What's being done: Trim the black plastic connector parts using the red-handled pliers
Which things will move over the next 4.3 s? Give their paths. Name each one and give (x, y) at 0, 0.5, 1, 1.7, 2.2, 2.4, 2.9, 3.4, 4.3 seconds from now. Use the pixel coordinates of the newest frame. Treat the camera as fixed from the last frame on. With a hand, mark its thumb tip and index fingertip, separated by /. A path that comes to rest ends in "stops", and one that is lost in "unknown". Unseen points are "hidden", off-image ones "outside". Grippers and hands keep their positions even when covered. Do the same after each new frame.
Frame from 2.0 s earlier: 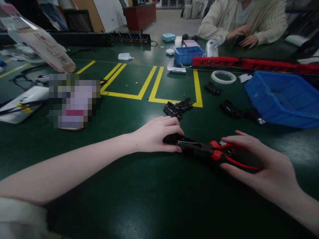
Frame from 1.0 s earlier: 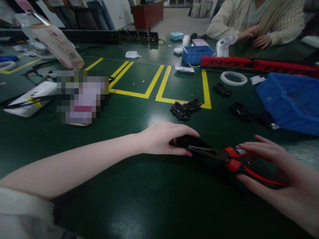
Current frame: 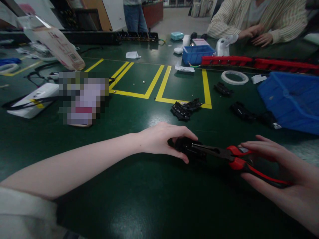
red-handled pliers: (234, 158) (240, 139) (234, 138) stops
black plastic connector part: (187, 147) (188, 140) (195, 149) (197, 157) (197, 155) (199, 157) (201, 162) (200, 161) (203, 167)
left hand: (186, 164)/(195, 141) (189, 151)/(196, 133) (197, 160)/(208, 140) (191, 162)/(207, 152) (197, 164)/(211, 150) (199, 170)/(214, 151) (205, 175)/(220, 156) (206, 173)/(222, 156) (205, 180)/(232, 155)
right hand: (240, 167)/(243, 146) (244, 151)/(249, 134) (222, 162)/(210, 152) (207, 159)/(204, 157) (213, 161)/(212, 165) (224, 164)/(218, 169) (221, 174)/(209, 167) (213, 173)/(212, 173) (231, 173)/(239, 146)

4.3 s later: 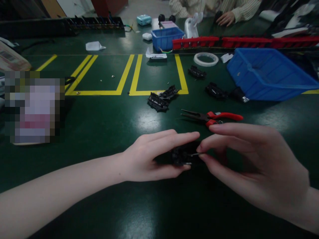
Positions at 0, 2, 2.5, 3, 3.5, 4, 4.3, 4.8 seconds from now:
red-handled pliers: (211, 119) (211, 119) (211, 119) (211, 119) (211, 119) (212, 120) (213, 121) (232, 131)
black plastic connector part: (180, 156) (180, 140) (181, 143) (185, 143) (187, 142) (181, 142) (181, 141) (178, 142)
left hand: (185, 168)/(206, 137) (178, 147)/(186, 135) (182, 151)/(189, 137) (184, 151)/(188, 144) (184, 151)/(186, 145) (177, 144)/(185, 141) (177, 145)/(185, 140) (174, 155)/(182, 126)

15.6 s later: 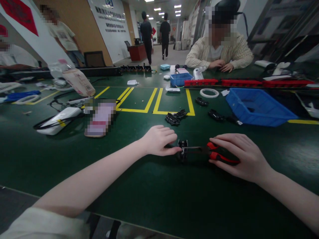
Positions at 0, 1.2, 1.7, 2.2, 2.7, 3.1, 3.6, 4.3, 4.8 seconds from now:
red-handled pliers: (212, 151) (213, 150) (218, 149) (223, 148) (221, 147) (219, 149) stops
black plastic connector part: (182, 151) (180, 151) (187, 151) (194, 151) (192, 150) (191, 150) (192, 154) stops
left hand: (180, 151)/(170, 145) (181, 158)/(177, 150) (175, 152)/(174, 149) (196, 159)/(189, 150) (200, 159)/(189, 151) (200, 159)/(191, 153) (201, 166)/(188, 155) (202, 170)/(188, 155) (200, 165)/(185, 154)

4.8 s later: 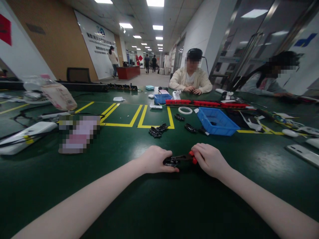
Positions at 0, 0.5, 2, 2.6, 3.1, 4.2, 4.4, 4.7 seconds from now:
black plastic connector part: (171, 162) (172, 162) (171, 159) (172, 162) (172, 163) (172, 162) (173, 168) (173, 167)
left hand: (178, 172)/(166, 163) (179, 173)/(166, 163) (170, 162)/(165, 158) (172, 165)/(167, 162) (180, 172)/(167, 164) (179, 172)/(167, 163) (178, 180)/(168, 166) (178, 179)/(167, 165)

